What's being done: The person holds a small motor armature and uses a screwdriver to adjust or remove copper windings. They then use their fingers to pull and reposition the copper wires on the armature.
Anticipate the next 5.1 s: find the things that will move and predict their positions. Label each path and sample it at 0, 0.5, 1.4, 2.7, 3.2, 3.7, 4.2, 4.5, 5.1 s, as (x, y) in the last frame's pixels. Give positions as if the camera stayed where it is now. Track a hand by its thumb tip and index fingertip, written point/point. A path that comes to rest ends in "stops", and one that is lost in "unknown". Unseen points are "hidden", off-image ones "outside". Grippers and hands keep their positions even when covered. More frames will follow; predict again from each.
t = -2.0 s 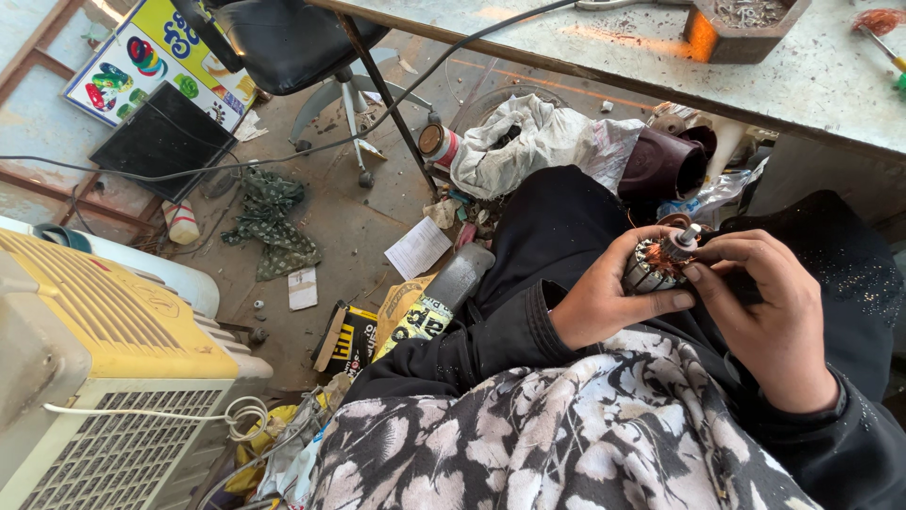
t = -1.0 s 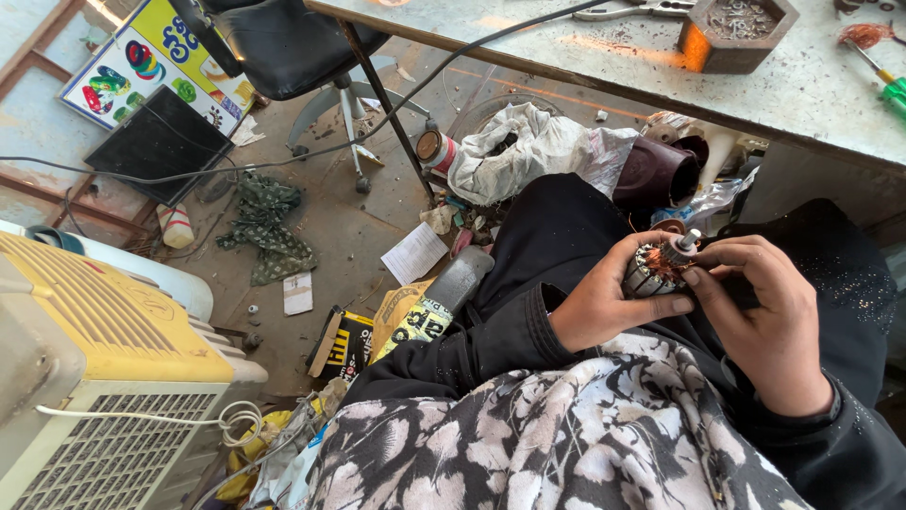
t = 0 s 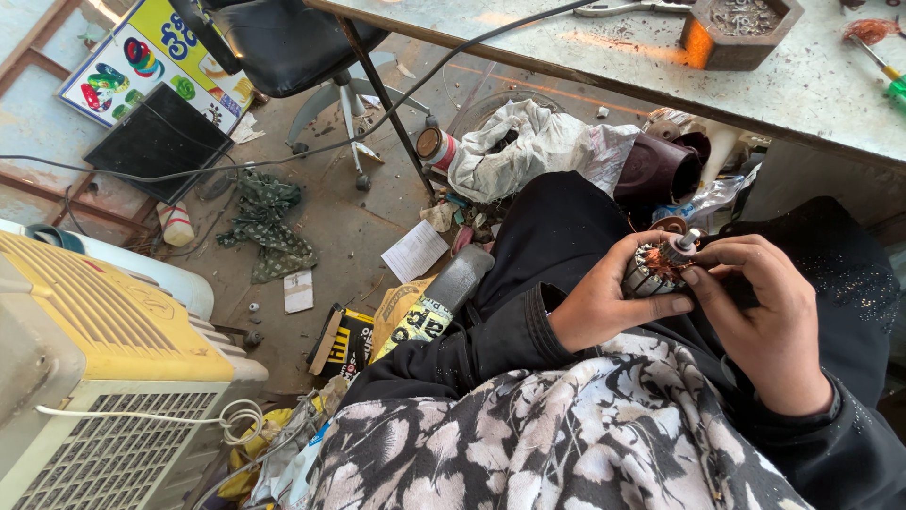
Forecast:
small motor armature with copper windings: (655, 268) (656, 268) (657, 268) (669, 347) (664, 316) (653, 274) (658, 266) (657, 280) (657, 283)
left hand: (678, 305)/(671, 242) (678, 305)/(672, 244) (675, 305)/(670, 244) (666, 384)/(697, 327) (671, 358)/(693, 294) (671, 309)/(678, 251) (668, 296)/(674, 246) (675, 316)/(680, 250) (668, 307)/(682, 270)
right hand: (690, 269)/(703, 255) (690, 269)/(704, 255) (694, 268)/(705, 260) (701, 300)/(705, 307) (720, 273)/(719, 279) (700, 292)/(701, 285) (692, 275)/(711, 228) (683, 277)/(698, 239) (682, 285)/(691, 239)

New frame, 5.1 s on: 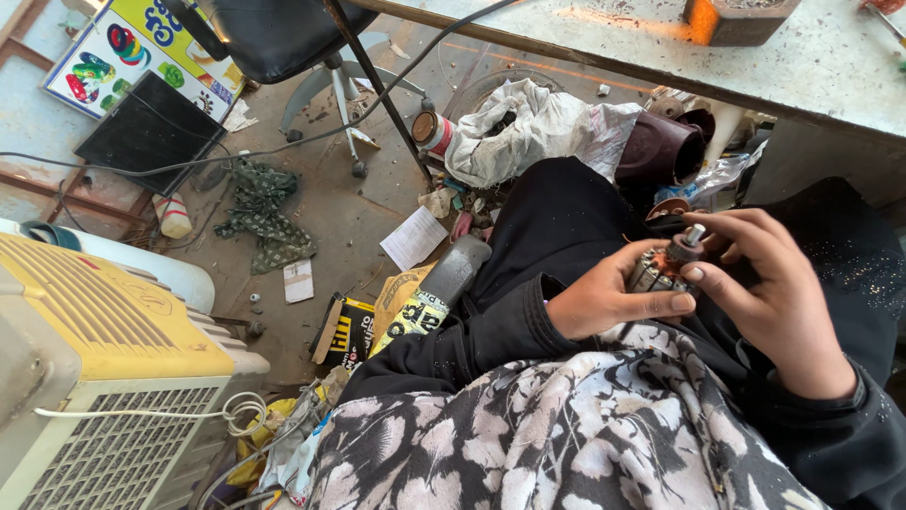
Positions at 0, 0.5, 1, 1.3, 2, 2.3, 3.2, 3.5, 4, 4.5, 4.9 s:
small motor armature with copper windings: (661, 272) (662, 273) (661, 275) (656, 273) (657, 290) (648, 283) (647, 275) (639, 281) (634, 280) (641, 287) (673, 268)
left hand: (673, 296)/(687, 257) (678, 302)/(691, 266) (680, 303)/(690, 263) (675, 297)/(688, 255) (645, 254)/(687, 257) (622, 224)/(698, 265) (627, 236)/(676, 250) (617, 227)/(676, 282) (624, 230)/(664, 290) (620, 232)/(686, 282) (655, 258)/(682, 230)
right hand: (688, 273)/(696, 225) (704, 270)/(696, 254) (702, 271)/(708, 262) (697, 274)/(706, 262) (707, 254)/(710, 249) (707, 255)/(709, 253) (688, 263)/(694, 240) (687, 271)/(692, 258) (688, 271)/(687, 267) (702, 279)/(705, 264) (711, 278)/(723, 247)

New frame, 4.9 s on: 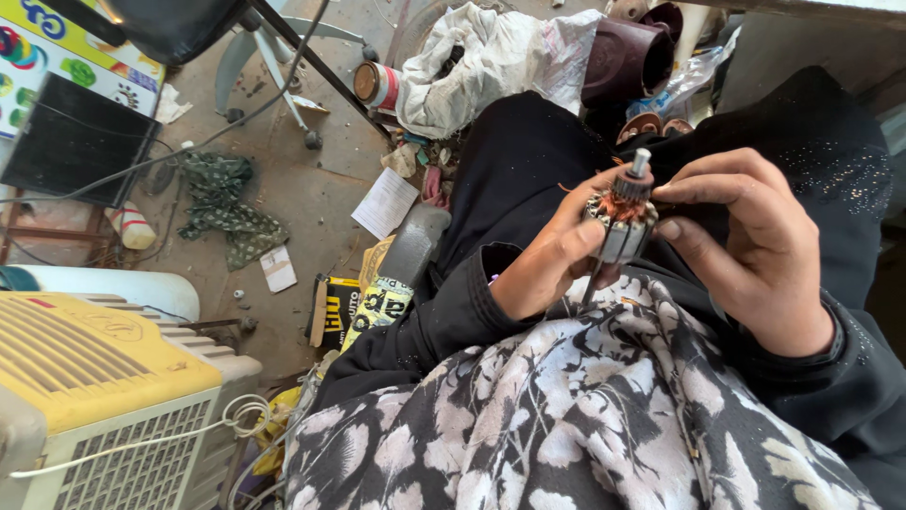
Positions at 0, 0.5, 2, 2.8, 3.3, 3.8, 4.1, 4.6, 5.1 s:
small motor armature with copper windings: (619, 222) (612, 208) (622, 221) (610, 214) (607, 207) (609, 199) (616, 194) (613, 202) (631, 243)
left hand: (594, 218)/(627, 173) (622, 249)/(602, 147) (628, 263)/(632, 187) (631, 254)/(608, 178) (627, 234)/(611, 161) (631, 239)/(616, 157) (590, 190)/(621, 170) (602, 210)/(621, 173) (611, 231)/(649, 209)
right hand: (660, 227)/(666, 191) (654, 242)/(657, 231) (699, 235)/(699, 233) (657, 249)/(686, 153) (652, 226)/(669, 214) (635, 227)/(645, 221) (642, 208)/(653, 204) (685, 208)/(698, 201) (697, 194)/(715, 190)

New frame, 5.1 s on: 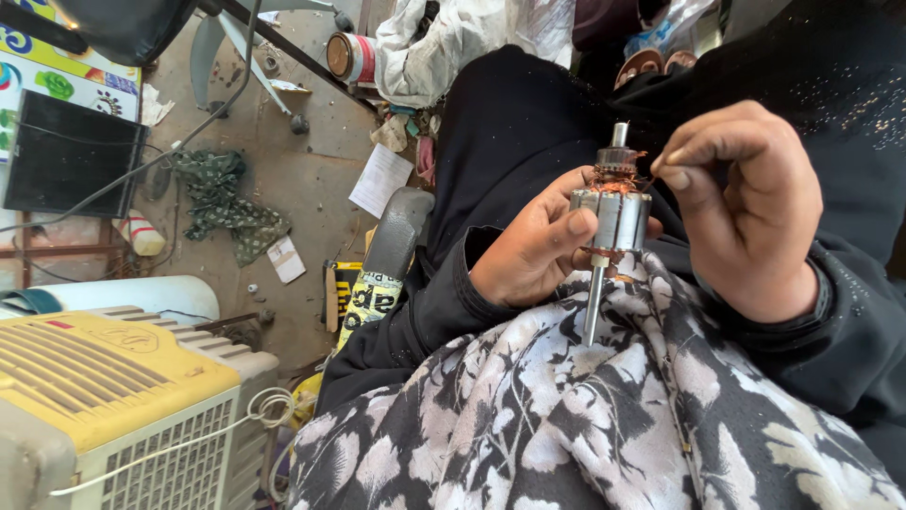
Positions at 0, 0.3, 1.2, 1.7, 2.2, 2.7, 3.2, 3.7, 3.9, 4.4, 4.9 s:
small motor armature with copper windings: (610, 218) (600, 202) (567, 189) (567, 190) (543, 198) (536, 205) (538, 206) (537, 208) (537, 207) (531, 198) (542, 180)
left hand: (584, 210)/(628, 178) (563, 186)/(619, 184) (549, 208)/(565, 161) (558, 209)/(562, 155) (511, 179)/(546, 154) (491, 173)/(545, 160) (493, 170)/(547, 156) (485, 171)/(545, 157) (486, 171)/(544, 156) (465, 167)/(529, 156) (510, 171)/(542, 131)
right hand: (673, 159)/(690, 154) (668, 151)/(680, 143) (611, 234)/(611, 204) (605, 230)/(616, 201) (575, 241)/(575, 217) (570, 245)/(570, 222) (570, 247)/(569, 224) (569, 248)/(568, 224) (570, 249)/(568, 223) (566, 243)/(564, 216) (585, 210)/(585, 186)

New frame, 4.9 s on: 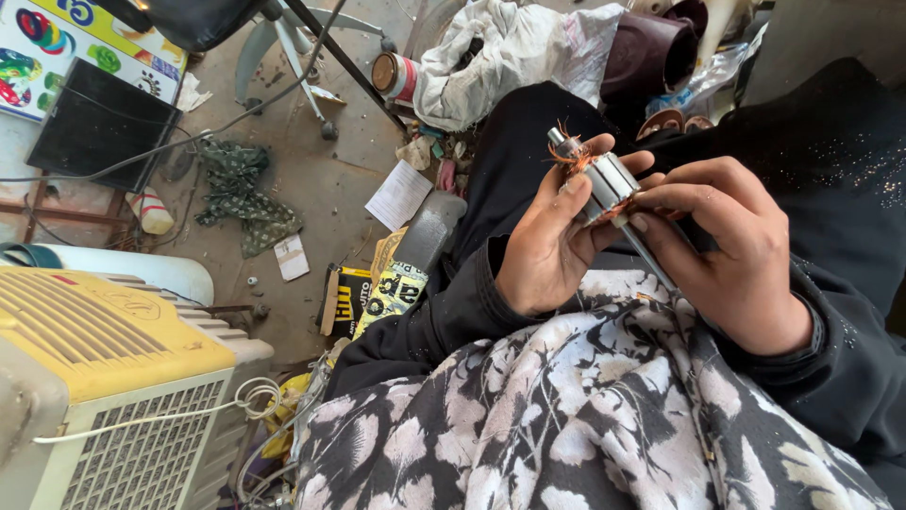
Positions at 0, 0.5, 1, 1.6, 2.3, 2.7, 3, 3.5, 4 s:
small motor armature with copper windings: (600, 184) (613, 182) (600, 182) (644, 238) (629, 217) (611, 197) (617, 198) (623, 199) (611, 198)
left hand: (571, 172)/(604, 141) (568, 163)/(631, 169) (563, 153)/(646, 176) (657, 292)/(678, 190) (659, 266)/(655, 187) (643, 232)/(623, 157) (625, 228)/(621, 154) (627, 225)/(627, 155) (610, 217)/(610, 146)
right hand: (637, 217)/(644, 193) (652, 211)/(660, 198) (684, 195)/(693, 195) (785, 217)/(804, 206) (793, 212)/(792, 203) (746, 206)/(755, 191) (666, 222)/(674, 182) (665, 227)/(672, 208) (630, 267)/(632, 245)

